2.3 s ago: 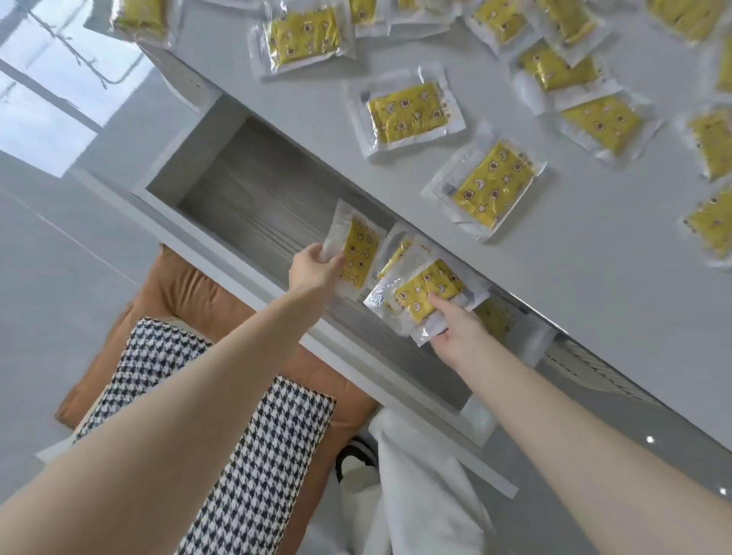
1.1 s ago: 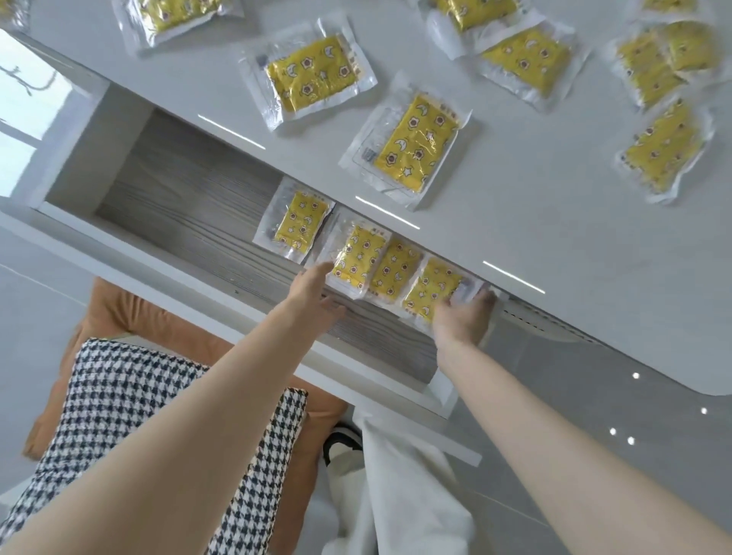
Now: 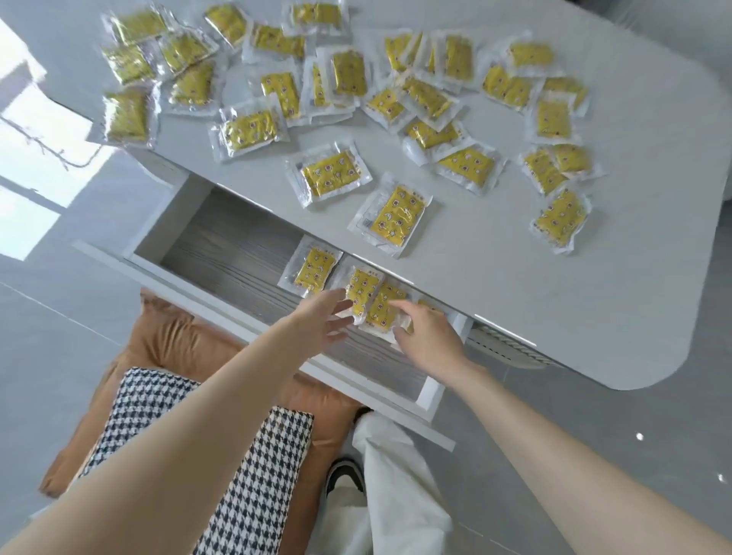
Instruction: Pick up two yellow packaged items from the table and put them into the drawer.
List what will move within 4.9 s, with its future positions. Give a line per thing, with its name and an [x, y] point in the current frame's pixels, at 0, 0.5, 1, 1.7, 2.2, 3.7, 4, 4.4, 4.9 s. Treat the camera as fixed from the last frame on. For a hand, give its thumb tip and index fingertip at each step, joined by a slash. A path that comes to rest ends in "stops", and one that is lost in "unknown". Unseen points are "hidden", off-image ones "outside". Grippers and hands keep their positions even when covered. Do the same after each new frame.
pair of yellow packets: [562, 217] [562, 217] [562, 217] [562, 217] [562, 217] [562, 217] [563, 207] [523, 230] [533, 246]
pair of yellow packets: [554, 118] [554, 118] [554, 118] [554, 118] [554, 118] [552, 115] [507, 146] [485, 160] [501, 161]
left hand: [347, 296]/[352, 298] outside unknown
right hand: [396, 324]/[387, 298] outside unknown

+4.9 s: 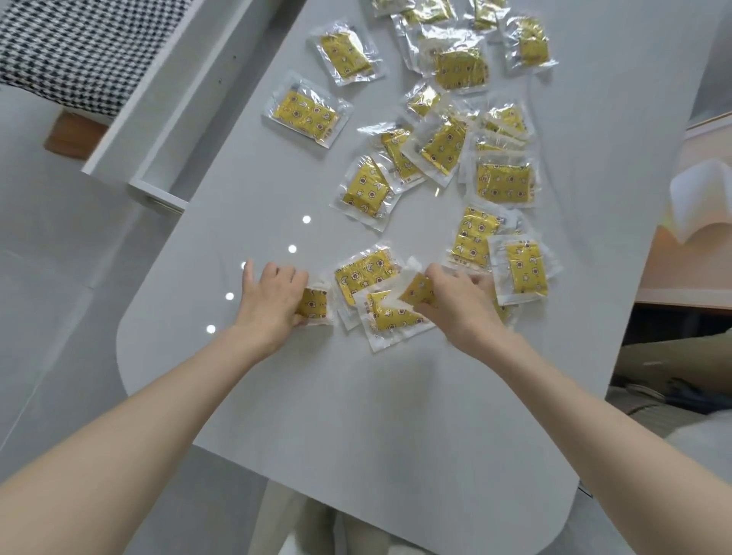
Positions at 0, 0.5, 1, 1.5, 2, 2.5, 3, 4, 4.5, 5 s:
pair of yellow packets: [311, 303] [340, 277] [373, 294] [343, 253] [26, 150] hidden hidden outside outside outside
pair of yellow packets: [420, 291] [400, 315] [433, 314] [449, 287] [359, 144] hidden hidden outside [13, 22] [192, 83]
left hand: [311, 312]/[298, 286] [348, 270]/[329, 273] [391, 294]/[365, 282] [368, 241]/[351, 239] unknown
right hand: [416, 298]/[427, 285] [408, 328]/[403, 305] [430, 316]/[458, 309] [453, 285]/[466, 272] [228, 36]/[304, 21] unknown

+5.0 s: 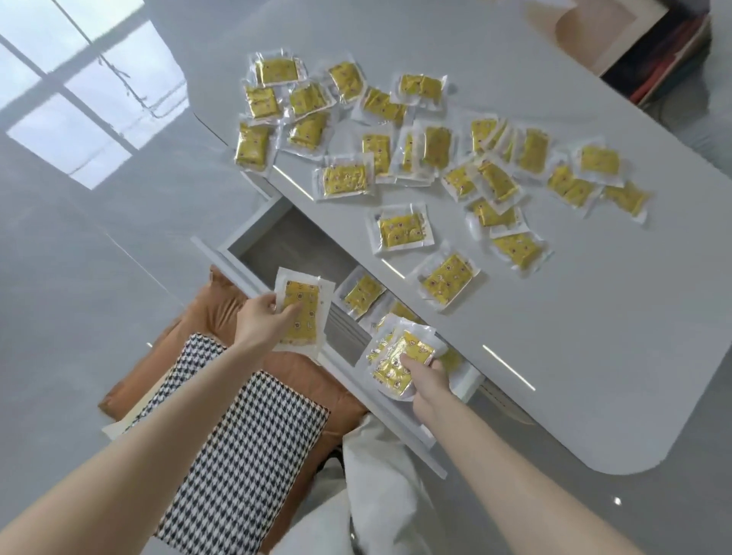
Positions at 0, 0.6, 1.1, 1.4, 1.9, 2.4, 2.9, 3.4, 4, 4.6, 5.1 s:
pair of yellow packets: [300, 311] [333, 273] [341, 272] [364, 301] [401, 330] [412, 334] [412, 333] [408, 335] [408, 335] [408, 335] hidden
pair of yellow packets: [403, 360] [373, 310] [384, 313] [416, 352] [439, 362] [440, 354] [440, 368] stops
left hand: [300, 301]/[295, 302] [328, 271]/[325, 271] [342, 267]/[330, 265] [366, 295]/[351, 301] [402, 323]/[395, 330] [402, 348]/[422, 328] [400, 359]/[417, 338] [412, 369]/[424, 342] outside unknown
right hand: [397, 355]/[415, 357] [372, 308]/[388, 311] [384, 309]/[392, 316] [415, 346]/[435, 354] [447, 375]/[468, 364] [415, 376]/[425, 345] [424, 386]/[433, 358] [461, 403]/[458, 372] outside unknown

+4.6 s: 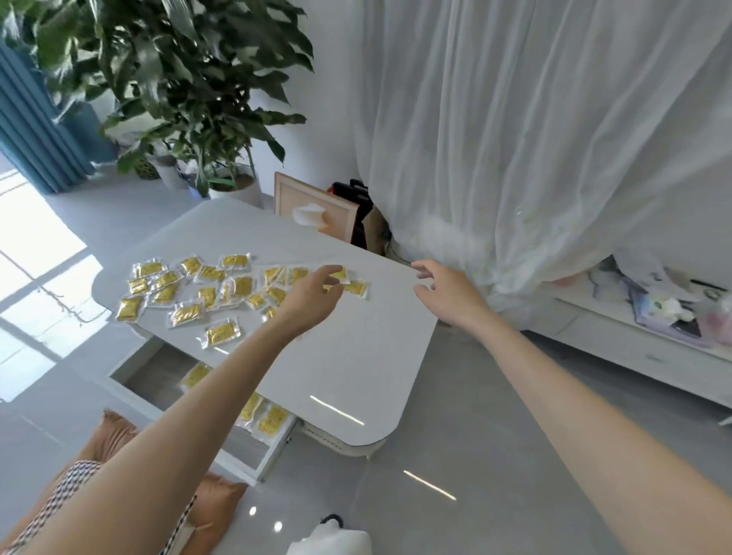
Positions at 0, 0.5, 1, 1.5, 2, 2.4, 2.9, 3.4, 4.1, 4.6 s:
yellow packet in clear wrapper: [320, 291] [320, 291] [320, 291] [320, 291] [320, 291] [320, 291] [318, 294] [312, 299] [313, 303] [301, 249]
yellow packets in clear wrappers: [335, 277] [335, 277] [335, 277] [335, 277] [332, 277] [329, 287] [334, 283] [324, 289] [322, 281] [322, 237]
left hand: [339, 282]/[341, 264] [360, 233]/[357, 223] [344, 210]/[338, 205] [334, 228]/[324, 228] [324, 267]/[315, 269] [324, 287]/[315, 289] [320, 283]/[306, 295] [323, 286]/[315, 301] [319, 292]/[311, 298] [315, 235]/[303, 239]
right hand: [417, 284]/[412, 262] [429, 238]/[421, 225] [395, 211]/[384, 206] [366, 216]/[355, 216] [341, 254]/[332, 252] [338, 280]/[330, 266] [339, 267]/[339, 266] [331, 278]/[326, 269] [330, 271]/[330, 265] [338, 216]/[335, 212]

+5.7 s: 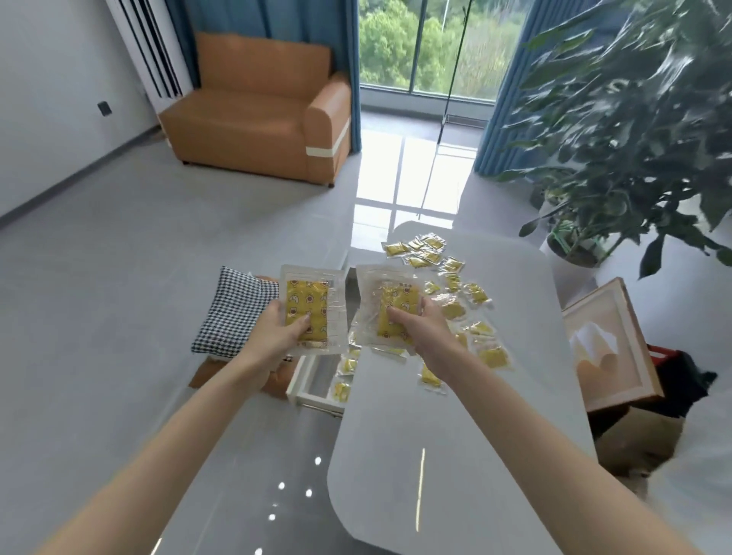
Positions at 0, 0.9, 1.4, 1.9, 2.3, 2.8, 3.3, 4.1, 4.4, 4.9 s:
yellow packet in clear wrapper: [307, 311] [219, 198] [252, 183] [327, 205] [362, 218] [361, 249] [357, 289] [374, 318] [379, 321] [365, 302]
yellow packets in clear wrappers: [398, 309] [297, 228] [295, 227] [338, 263] [362, 274] [352, 286] [354, 301] [364, 317] [367, 318] [355, 316]
left hand: [312, 312]/[306, 300] [209, 195]/[213, 195] [238, 175]/[242, 173] [315, 192]/[321, 192] [352, 202]/[360, 202] [358, 231]/[368, 237] [357, 273]/[361, 279] [373, 303]/[379, 302] [372, 307]/[384, 302] [358, 286]/[371, 287]
right hand: [387, 308]/[401, 300] [277, 214]/[302, 214] [281, 212]/[313, 225] [336, 249]/[359, 269] [358, 260]/[376, 280] [350, 272]/[362, 292] [355, 292]/[358, 306] [371, 313]/[377, 331] [369, 319]/[374, 327] [363, 321]/[371, 330]

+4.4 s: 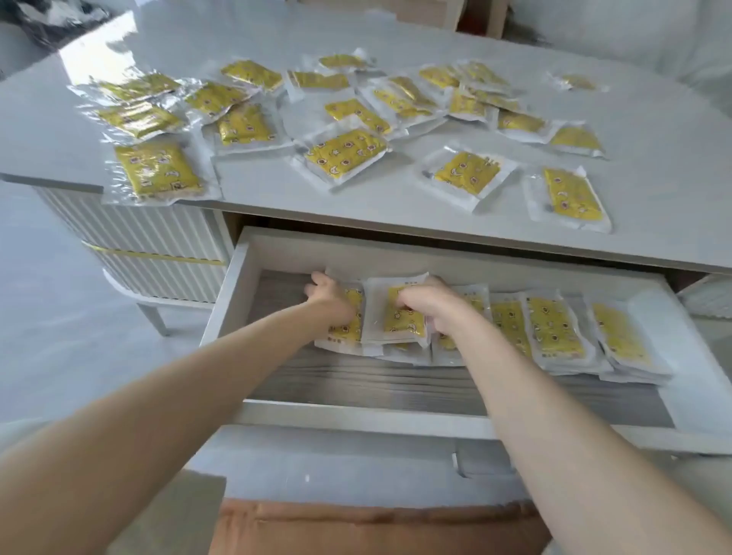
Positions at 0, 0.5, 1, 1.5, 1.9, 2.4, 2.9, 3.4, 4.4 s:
yellow packets in clear wrappers: [403, 310] [431, 296] [387, 299] [312, 293] [344, 309] [343, 308] [344, 310] [304, 298] [304, 298]
left hand: [344, 311]/[316, 283] [348, 312]/[338, 269] [314, 287]/[318, 265] [295, 326]/[293, 277] [315, 357]/[344, 284] [341, 362]/[353, 287] [351, 319]/[352, 287] [418, 211]/[415, 215] [452, 112]/[450, 98]
right hand: [402, 305]/[410, 297] [445, 301]/[463, 280] [409, 308]/[417, 306] [363, 289]/[356, 270] [418, 362]/[378, 293] [425, 300]/[400, 299] [404, 344]/[404, 308] [520, 192]/[500, 194] [496, 111]/[505, 102]

